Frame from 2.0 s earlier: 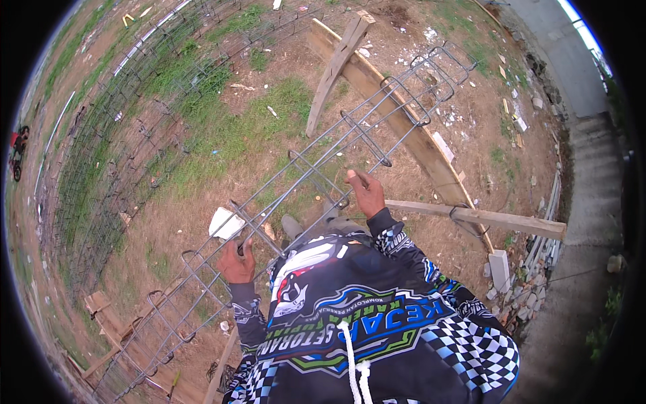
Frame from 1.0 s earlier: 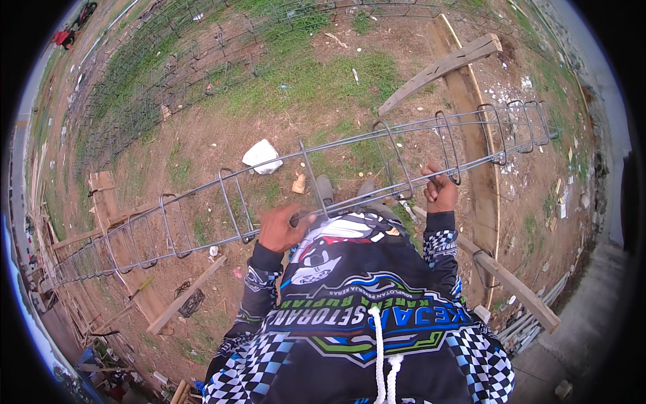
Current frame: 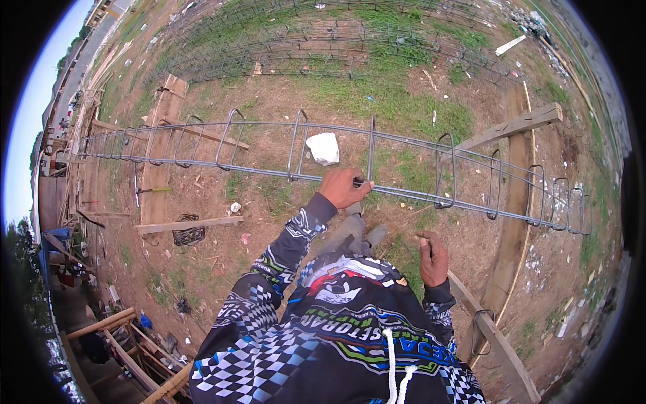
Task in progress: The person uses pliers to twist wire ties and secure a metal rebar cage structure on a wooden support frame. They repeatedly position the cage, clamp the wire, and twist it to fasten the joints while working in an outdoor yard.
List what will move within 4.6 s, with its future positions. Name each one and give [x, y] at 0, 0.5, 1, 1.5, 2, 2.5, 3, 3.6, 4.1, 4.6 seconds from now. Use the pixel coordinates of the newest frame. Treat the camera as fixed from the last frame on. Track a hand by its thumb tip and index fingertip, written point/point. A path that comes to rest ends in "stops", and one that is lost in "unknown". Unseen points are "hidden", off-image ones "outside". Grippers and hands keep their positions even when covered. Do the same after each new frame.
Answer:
bundle of thin tie wires: [424, 238] [381, 228] [380, 218] [378, 219] [375, 220] [373, 217] [410, 156] hidden hidden [404, 202]
left hand: [371, 187]/[358, 185] [362, 168]/[353, 158] [363, 162]/[360, 151] [369, 170]/[369, 165] [379, 162]/[366, 173] [382, 170]/[369, 176] [381, 168]/[370, 173] [380, 165]/[371, 173] [376, 166]/[367, 173] [386, 175]/[375, 183]
right hand: [424, 242]/[420, 237] [376, 230]/[374, 229] [372, 217]/[369, 216] [372, 215]/[370, 212] [368, 215]/[366, 208] [366, 211]/[364, 206] [401, 160]/[407, 159] [388, 169]/[396, 167] [374, 196]/[375, 185] [395, 206]/[396, 195]

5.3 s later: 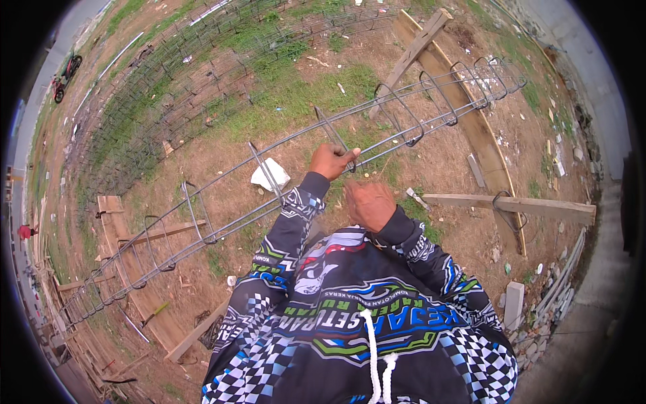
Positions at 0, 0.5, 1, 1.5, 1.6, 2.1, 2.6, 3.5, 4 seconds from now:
pliers with yellow-green handles: [153, 314] [153, 314] [153, 314] [153, 314] [153, 314] [142, 326] [178, 257] [392, 150] [411, 169]
left hand: [358, 152]/[343, 165] [356, 148]/[345, 161] [298, 186]/[291, 188] [162, 318]/[153, 332] [151, 317]/[143, 333] [135, 324]/[131, 331] [154, 254]/[149, 226] [376, 168]/[356, 167] [374, 180]/[356, 168]
right hand: [352, 193]/[353, 187] [360, 180]/[355, 191] [376, 191]/[378, 206] [341, 220]/[343, 217] [325, 226]/[326, 222] [254, 270]/[257, 263] [193, 278]/[172, 236] [412, 151]/[378, 143] [387, 157]/[398, 180]

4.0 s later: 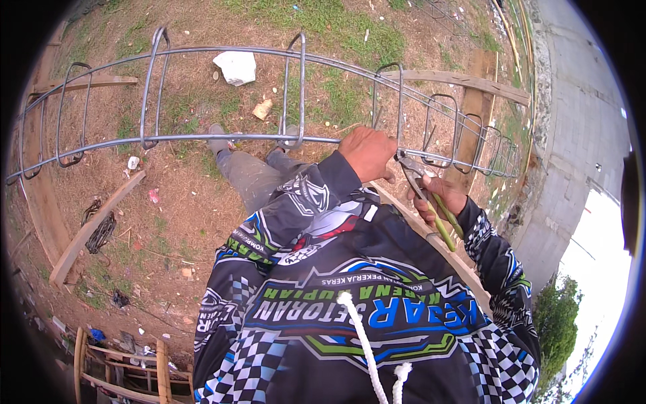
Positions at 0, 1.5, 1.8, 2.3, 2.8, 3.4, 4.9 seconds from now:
pliers with yellow-green handles: [424, 194] [402, 147] hidden hidden hidden hidden [425, 145]
left hand: [392, 181]/[382, 155] [381, 158]/[375, 135] [254, 172]/[207, 141] [90, 370]/[94, 388] [103, 390]/outside [115, 396]/outside [166, 262]/[165, 257]
right hand: [425, 177]/[413, 199] [412, 158]/[408, 140] [372, 132]/[368, 116] [316, 160]/[313, 142] [294, 193]/[296, 174] [348, 159]/[352, 143] [444, 172]/[444, 144]

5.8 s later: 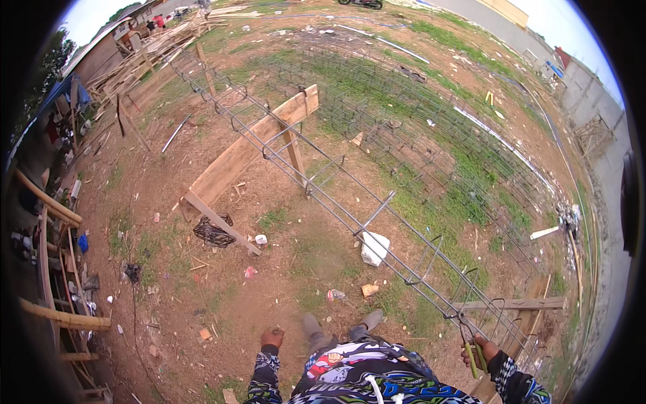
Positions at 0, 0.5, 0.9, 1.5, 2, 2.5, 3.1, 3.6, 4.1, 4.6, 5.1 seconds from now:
pliers with yellow-green handles: [469, 348] [471, 346] [471, 341] hidden hidden [482, 337] [474, 325] [446, 335] [395, 309] [425, 319] [437, 307]
bundle of thin tie wires: hidden hidden hidden hidden hidden hidden [301, 312] [300, 307] [376, 296] [314, 285] [318, 302]
left hand: [283, 330]/[280, 330] [469, 340]/[460, 343] [461, 338]/[467, 327] [100, 234]/[89, 255] [290, 288]/[289, 284] [306, 299]/[305, 298] [309, 309]/[307, 308] [308, 304]/[307, 304] [384, 296]/[385, 302] [320, 284]/[323, 289] [323, 299]/[326, 302]
right hand: [478, 334]/[463, 348] [477, 336]/[467, 344] [472, 333]/[467, 336] [477, 335]/[485, 318] [485, 334]/[491, 317] [485, 329]/[477, 337] [480, 339]/[490, 325] [439, 348]/[448, 340] [396, 328]/[401, 321] [431, 327]/[438, 314] [444, 314]/[450, 308]

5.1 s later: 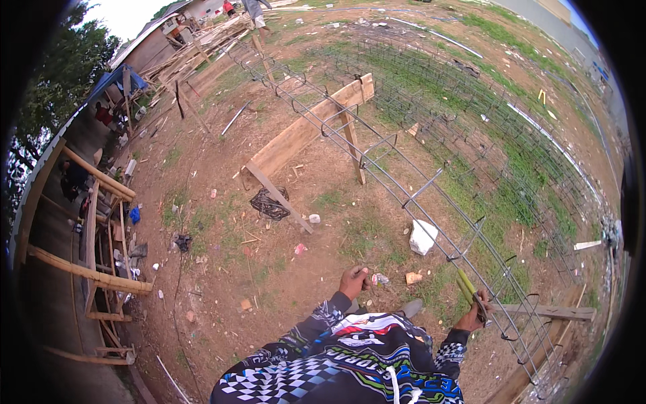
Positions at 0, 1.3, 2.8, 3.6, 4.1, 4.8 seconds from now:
pliers with yellow-green handles: [472, 293] [472, 282] hidden hidden [457, 273] [457, 273]
bundle of thin tie wires: [360, 273] [152, 250] [302, 186] [298, 177] [315, 180] [365, 192]
left hand: [365, 269]/[368, 273] [144, 246]/[149, 244] [288, 199]/[291, 205] [272, 158]/[280, 162] [301, 147]/[307, 153] [357, 151]/[363, 144]
right hand: [478, 301]/[485, 295] [478, 278]/[490, 283] [306, 183]/[305, 183] [294, 177]/[293, 183] [315, 177]/[307, 186] [361, 186]/[362, 188]

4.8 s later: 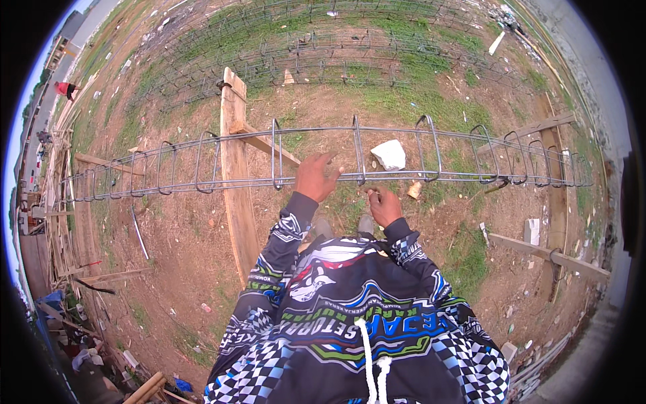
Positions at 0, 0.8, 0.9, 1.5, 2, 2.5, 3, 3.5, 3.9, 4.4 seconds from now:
bundle of thin tie wires: [376, 195] [366, 205] [365, 205] [365, 200] [363, 195] [364, 198] [364, 200] [392, 156] hidden hidden
left hand: [340, 169]/[335, 155] [354, 171]/[355, 159] [355, 171]/[357, 160] [357, 165]/[357, 159] [361, 176]/[361, 171] [371, 161]/[360, 177] [374, 167]/[362, 178] [372, 164]/[363, 174] [371, 170]/[359, 175] [372, 168]/[363, 169]
right hand: [369, 194]/[367, 193] [362, 202]/[362, 201] [362, 205]/[364, 204] [363, 196]/[357, 195] [366, 190]/[361, 190] [365, 194]/[359, 195] [362, 197]/[353, 198] [389, 159]/[391, 159] [372, 169]/[374, 169] [377, 188]/[377, 172]

